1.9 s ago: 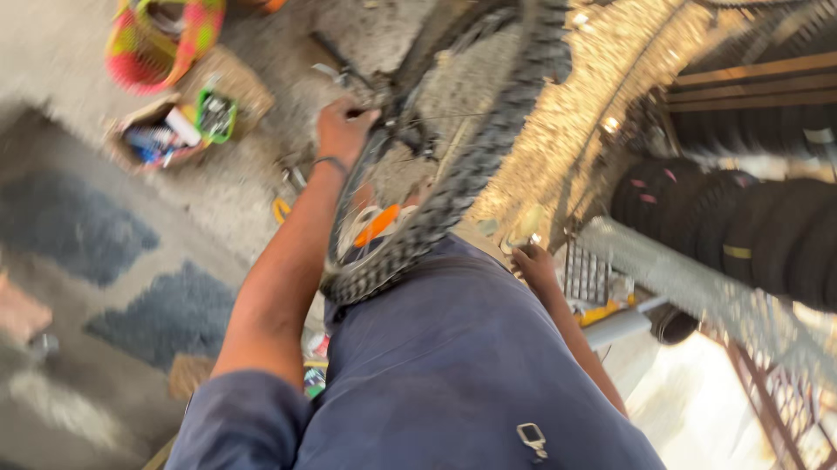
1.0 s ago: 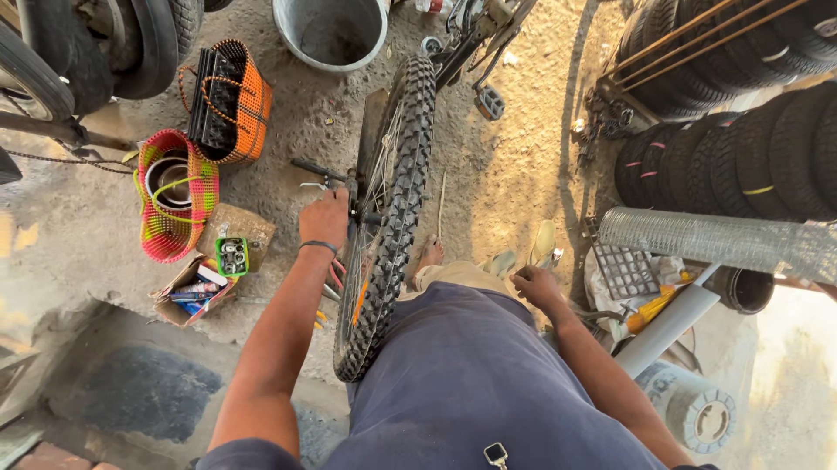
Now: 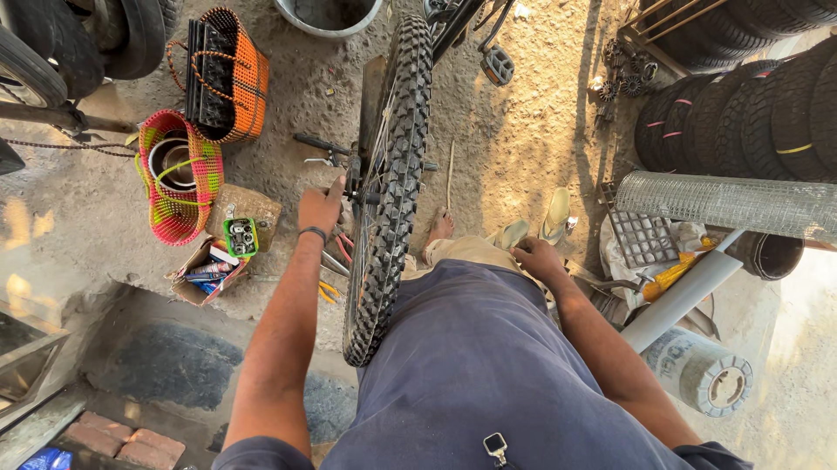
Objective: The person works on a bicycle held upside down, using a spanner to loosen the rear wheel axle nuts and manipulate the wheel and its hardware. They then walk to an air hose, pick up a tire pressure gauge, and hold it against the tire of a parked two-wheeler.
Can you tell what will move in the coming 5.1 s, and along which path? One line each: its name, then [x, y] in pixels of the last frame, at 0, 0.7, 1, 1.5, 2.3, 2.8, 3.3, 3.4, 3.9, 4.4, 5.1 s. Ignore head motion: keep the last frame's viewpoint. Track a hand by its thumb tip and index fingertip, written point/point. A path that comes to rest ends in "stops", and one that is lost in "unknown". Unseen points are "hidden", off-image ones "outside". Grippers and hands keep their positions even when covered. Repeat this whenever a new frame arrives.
bicycle wheel with knobby tire: [386, 191] [388, 194] [388, 193] [388, 191] [386, 192] [381, 200] [371, 191] [369, 201] stops
left hand: [342, 177]/[338, 205] [346, 178]/[342, 204] [346, 171]/[342, 198] [343, 174]/[341, 195] [342, 178]/[337, 198] [342, 184]/[337, 205] [349, 184]/[346, 192] [343, 184]/[340, 199] [327, 200]/[332, 185] [335, 187]/[335, 177] [333, 186]/[334, 176]
right hand: [509, 249]/[515, 250] [511, 252]/[519, 254] [511, 250]/[518, 252] [511, 251]/[519, 253] [512, 249]/[519, 252] [515, 245]/[522, 248] [518, 189]/[520, 193] [523, 192]/[525, 196] [528, 213]/[531, 218] [527, 204]/[530, 210] [525, 198]/[527, 205]

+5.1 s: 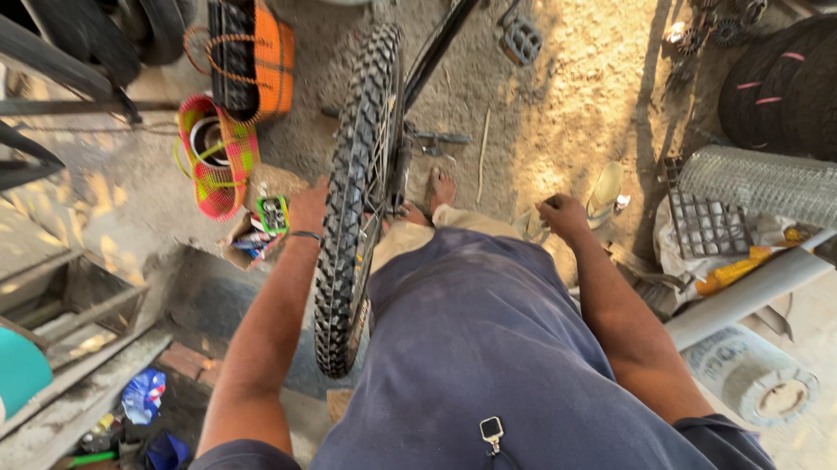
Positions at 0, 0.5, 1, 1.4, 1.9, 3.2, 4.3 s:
bicycle wheel with knobby tire: [358, 202] [358, 208] [359, 208] [359, 207] [361, 207] [378, 210] [371, 209]
left hand: [326, 190]/[328, 179] [338, 187]/[335, 183] [333, 186]/[332, 175] [332, 185]/[334, 169] [331, 184]/[337, 162] [348, 157]/[342, 163] [353, 154]/[345, 161]
right hand: [533, 201]/[538, 206] [540, 203]/[543, 207] [549, 206]/[554, 210] [544, 203]/[549, 208] [544, 219]/[549, 225] [397, 194]/[392, 211] [399, 196]/[401, 218]

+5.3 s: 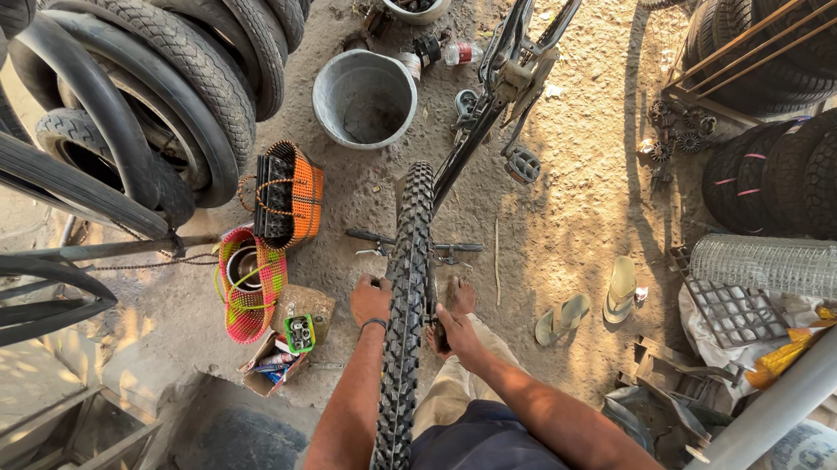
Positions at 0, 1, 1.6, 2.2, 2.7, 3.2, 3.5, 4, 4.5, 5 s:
right hand: [435, 303]/[435, 324] [432, 309]/[431, 324] [438, 309]/[435, 327] [435, 310]/[435, 326] [437, 307]/[436, 326] [435, 305]/[434, 326] [426, 321]/[444, 322] stops

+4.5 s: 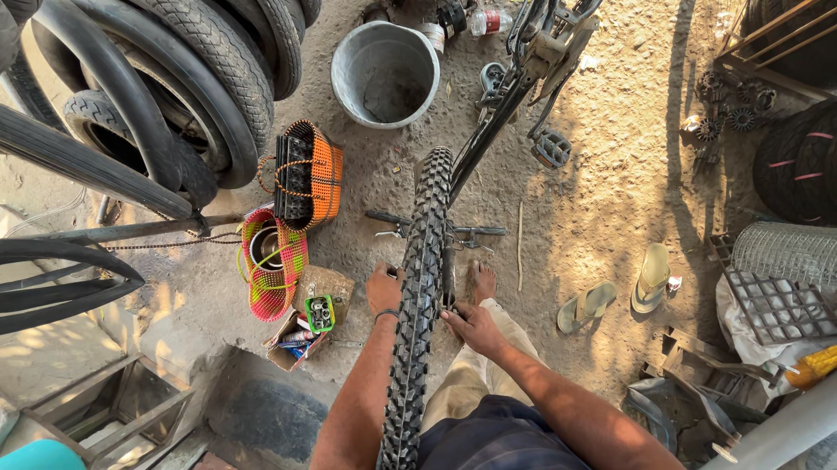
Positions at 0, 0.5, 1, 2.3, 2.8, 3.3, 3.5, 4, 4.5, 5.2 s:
bicycle wheel with knobby tire: [417, 303] [417, 302] [423, 303] [479, 273] [476, 280] [444, 299] [441, 357] stops
silver ring spanner: hidden hidden hidden [397, 350] [397, 350] [397, 350] [397, 350] [397, 350] [393, 366] [386, 391]
small dark metal axle fitting: [391, 272] [392, 272] [392, 273] hidden hidden [382, 291] [361, 365] outside outside outside
left hand: [403, 262]/[393, 267] [397, 263]/[393, 264] [403, 265]/[394, 271] [404, 264]/[394, 262] [400, 264]/[393, 261] [378, 291]/[374, 284] [368, 356]/[365, 347] outside outside outside
right hand: [444, 312]/[458, 325] [443, 315]/[458, 324] [451, 308]/[456, 318] [466, 287]/[462, 279] [464, 283]/[456, 277] [492, 317]/[488, 303] [496, 382]/[493, 365] [422, 425]/[433, 421] [381, 365]/[385, 346] [390, 400]/[392, 387]

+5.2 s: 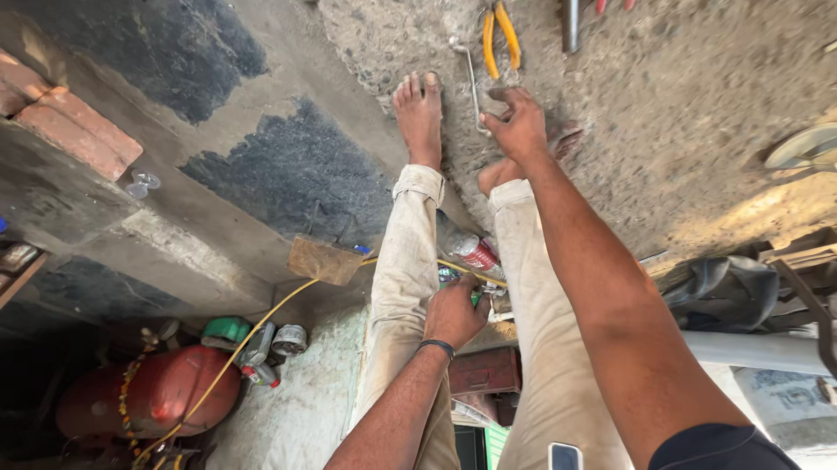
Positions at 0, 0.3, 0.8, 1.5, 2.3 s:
silver ring spanner: [472, 86] [479, 66] [490, 65] [528, 160] [834, 423]
small dark metal axle fitting: [477, 298] [476, 296] [477, 297] [457, 232] [341, 269]
left hand: [485, 300]/[476, 284] [483, 304]/[473, 292] [483, 300]/[473, 285] [474, 237]/[462, 226] [365, 274]/[353, 260]
right hand: [471, 111]/[483, 85] [462, 125]/[475, 95] [492, 126]/[503, 90] [546, 181]/[554, 167] outside/[832, 400]

